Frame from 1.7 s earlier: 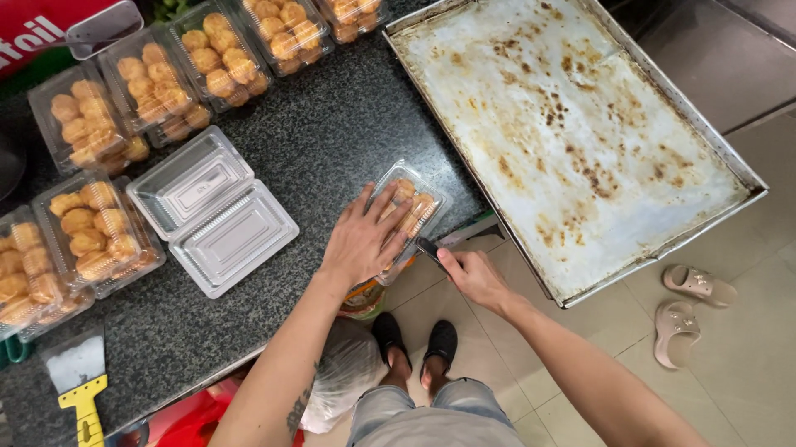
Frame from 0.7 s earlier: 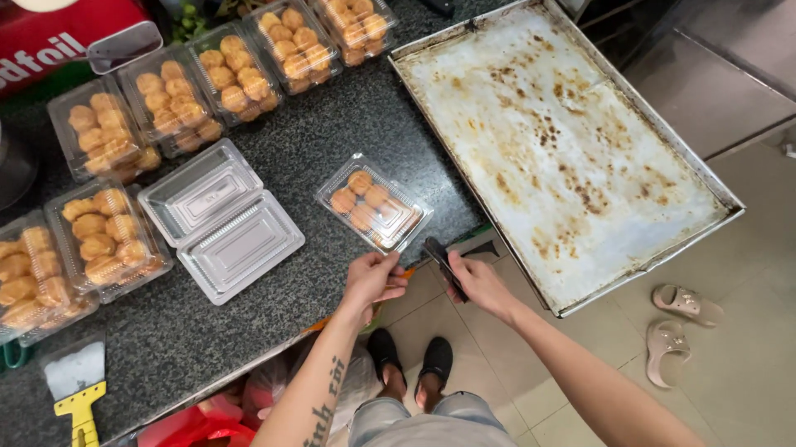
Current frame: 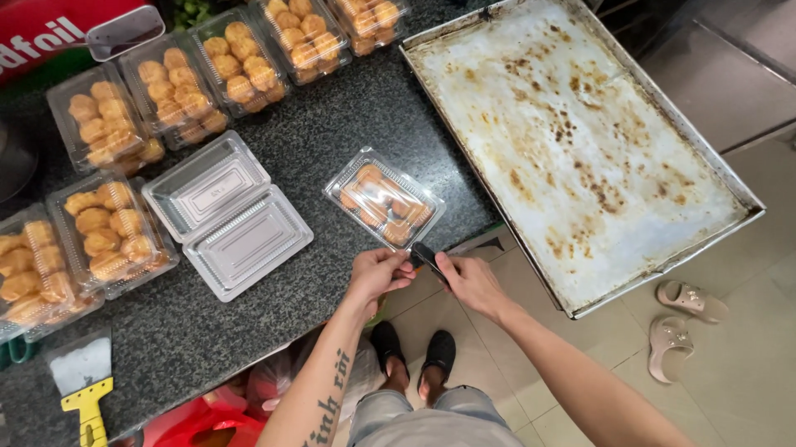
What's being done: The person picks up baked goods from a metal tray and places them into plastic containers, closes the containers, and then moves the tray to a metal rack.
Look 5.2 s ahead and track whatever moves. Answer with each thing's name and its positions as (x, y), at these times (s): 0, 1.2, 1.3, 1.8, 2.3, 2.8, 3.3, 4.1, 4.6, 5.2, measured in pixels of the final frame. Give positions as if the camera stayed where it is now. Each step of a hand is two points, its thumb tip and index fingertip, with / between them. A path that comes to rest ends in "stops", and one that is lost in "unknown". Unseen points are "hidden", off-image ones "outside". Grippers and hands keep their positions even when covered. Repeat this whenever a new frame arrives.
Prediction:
clear plastic box of six pastries: (383, 201) (373, 231) (373, 231) (382, 236) (380, 241) (377, 239) (376, 236) (349, 256) (213, 296) (214, 234)
black stapler: (429, 260) (507, 229) (501, 234) (495, 255) (463, 262) (451, 256) (445, 255) (426, 198) stops
empty open clear clamshell container: (228, 215) (228, 215) (228, 215) (228, 215) (228, 215) (228, 215) (228, 215) (228, 215) (214, 208) (348, 131)
left hand: (402, 252)/(407, 262) (303, 255)/(304, 250) (324, 229)/(312, 205) (427, 217)/(432, 200) (439, 230)/(438, 230) (439, 234)/(438, 234) (436, 230)/(437, 231) (361, 236)/(328, 230) (187, 273)/(166, 273) (187, 221)/(175, 234)
right hand: (438, 256)/(449, 286) (484, 245)/(476, 216) (483, 256)/(481, 217) (503, 247)/(488, 269) (476, 257)/(489, 293) (464, 251)/(478, 280) (456, 253)/(476, 280) (421, 215)/(439, 190) (277, 231)/(282, 207) (411, 139)/(421, 135)

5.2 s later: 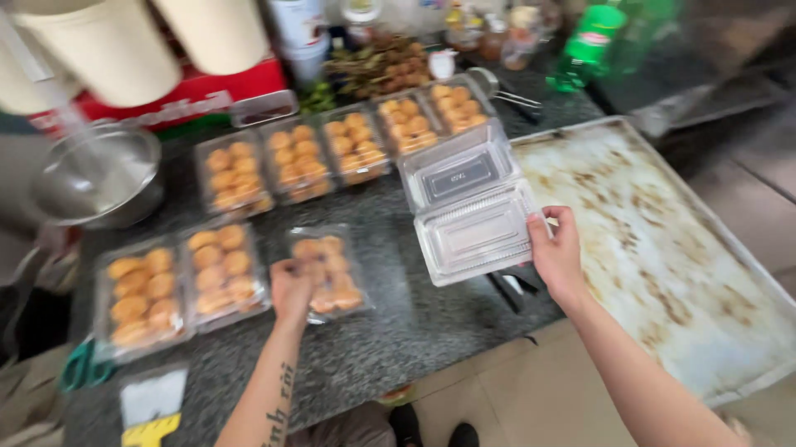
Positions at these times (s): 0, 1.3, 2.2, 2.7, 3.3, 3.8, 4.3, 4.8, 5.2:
clear plastic box of six pastries: (327, 272) (326, 226) stops
empty open clear clamshell container: (470, 202) (462, 271) (432, 246) stops
large stained metal baking tray: (647, 255) (647, 255) (774, 289) (779, 262) (340, 330) outside hidden hidden hidden
left hand: (314, 256)/(296, 266) (480, 318)/(474, 316) (659, 282)/(658, 283) (704, 314)/(686, 300) outside unknown
right hand: (533, 216)/(538, 214) outside outside outside (594, 320)/(560, 302) outside unknown

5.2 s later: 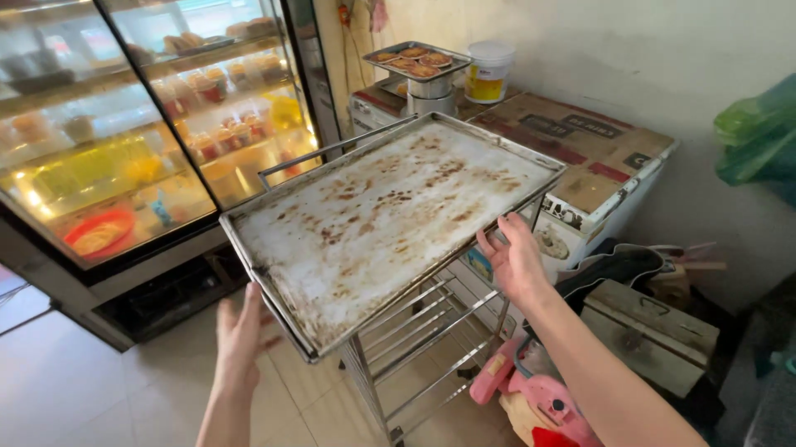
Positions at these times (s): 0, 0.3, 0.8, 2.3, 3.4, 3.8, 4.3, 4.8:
large stained metal baking tray: (388, 217) (378, 206) (391, 192) (325, 235) (488, 251) hidden hidden hidden
wheeled metal tray rack: (417, 323) (417, 323) (426, 314) (373, 326) (497, 363) (497, 363) hidden hidden
left hand: (256, 289)/(239, 291) (273, 259)/(277, 260) (335, 304)/(352, 298) (271, 322)/(279, 342) unknown
right hand: (506, 222)/(502, 212) (487, 224)/(484, 216) (458, 237)/(487, 220) (498, 324)/(494, 306) outside outside outside unknown

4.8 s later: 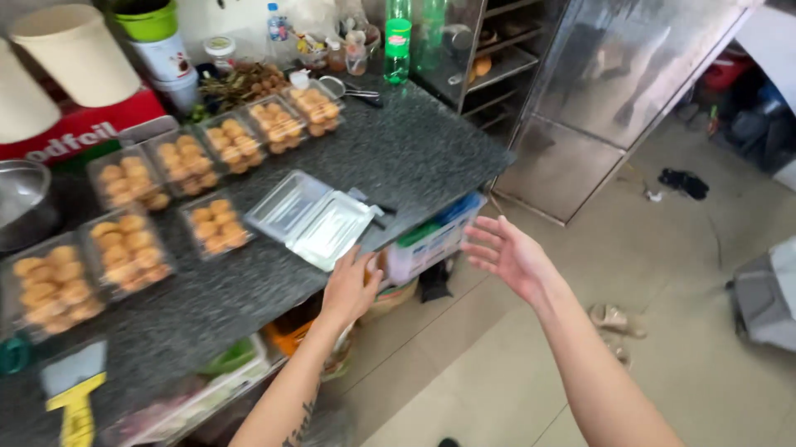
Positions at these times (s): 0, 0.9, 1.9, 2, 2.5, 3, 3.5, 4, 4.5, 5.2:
black stapler: (372, 209) (372, 209) (372, 209) (372, 209) (372, 209) (372, 209) (372, 209) (372, 209) (366, 197) (401, 299)
empty open clear clamshell container: (311, 220) (311, 220) (311, 220) (311, 220) (319, 212) (481, 225) (482, 217) (448, 213) hidden hidden
white plastic basket of bags: (433, 241) (440, 242) (450, 262) (447, 268) (465, 270) (475, 280) (474, 272) (445, 252) (434, 229) (441, 225)
left hand: (379, 273)/(372, 254) (475, 205)/(474, 196) (500, 256)/(494, 250) (489, 239)/(478, 232) (329, 248)/(317, 255) (438, 231)/(428, 227) (506, 248)/(504, 227) (466, 200)/(460, 181) (403, 178)/(374, 171) (400, 273)/(397, 272)
right hand: (502, 216)/(476, 221) (508, 126)/(493, 134) (501, 259)/(493, 268) (502, 258)/(495, 265) (519, 265)/(512, 272) (532, 268)/(524, 276) (540, 259)/(533, 267) (484, 232)/(475, 233) (459, 202)/(454, 204) (417, 244)/(408, 252)

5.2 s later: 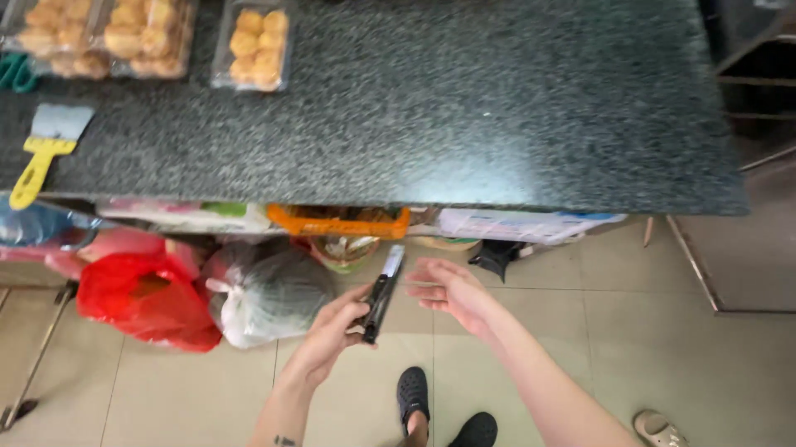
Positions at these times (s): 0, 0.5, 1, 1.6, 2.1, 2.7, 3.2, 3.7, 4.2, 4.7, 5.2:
yellow-handled scraper: (48, 147) (48, 147) (48, 147) (48, 147) (83, 163) (58, 170) (85, 74) (65, 130) (195, 244) (346, 232) hidden
teal-handled scissors: (15, 72) (15, 72) (15, 72) (15, 72) (15, 72) (15, 72) (20, 75) outside (116, 302) (330, 258) hidden
left hand: (364, 302)/(376, 285) (346, 213)/(343, 211) (292, 282)/(279, 245) outside outside outside outside outside (57, 324)/(20, 267) (321, 275)/(305, 239) (354, 249)/(348, 224)
right hand: (432, 268)/(417, 265) (446, 281)/(432, 279) (323, 243)/(300, 253) outside (21, 109)/(42, 117) (81, 165)/(113, 149) (67, 168)/(92, 140) (74, 169)/(103, 134) (187, 255)/(190, 250) (413, 319)/(407, 315) (386, 300)/(379, 297)

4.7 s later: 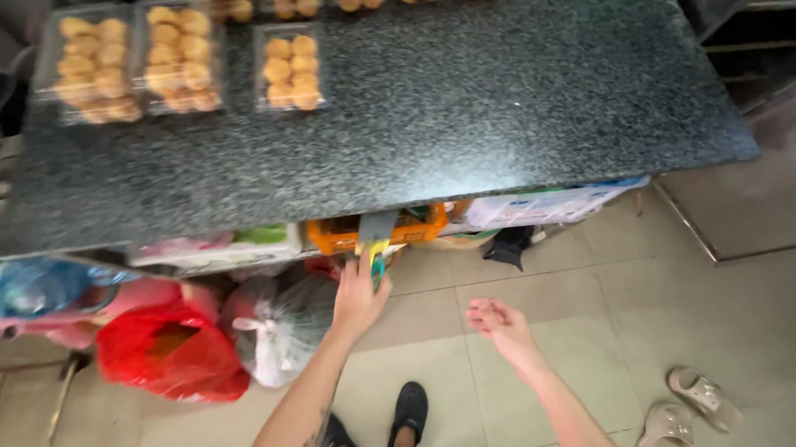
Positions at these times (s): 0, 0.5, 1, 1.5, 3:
stack of clear plastic pastry boxes: (94, 66) (94, 66) (94, 66) (94, 66) (25, 212)
left hand: (386, 279)/(364, 247) (417, 248)/(403, 227) (131, 364)/(92, 308) outside outside
right hand: (483, 306)/(472, 305) (461, 290)/(448, 291) (165, 240)/(134, 251) (58, 210)/(95, 192) outside

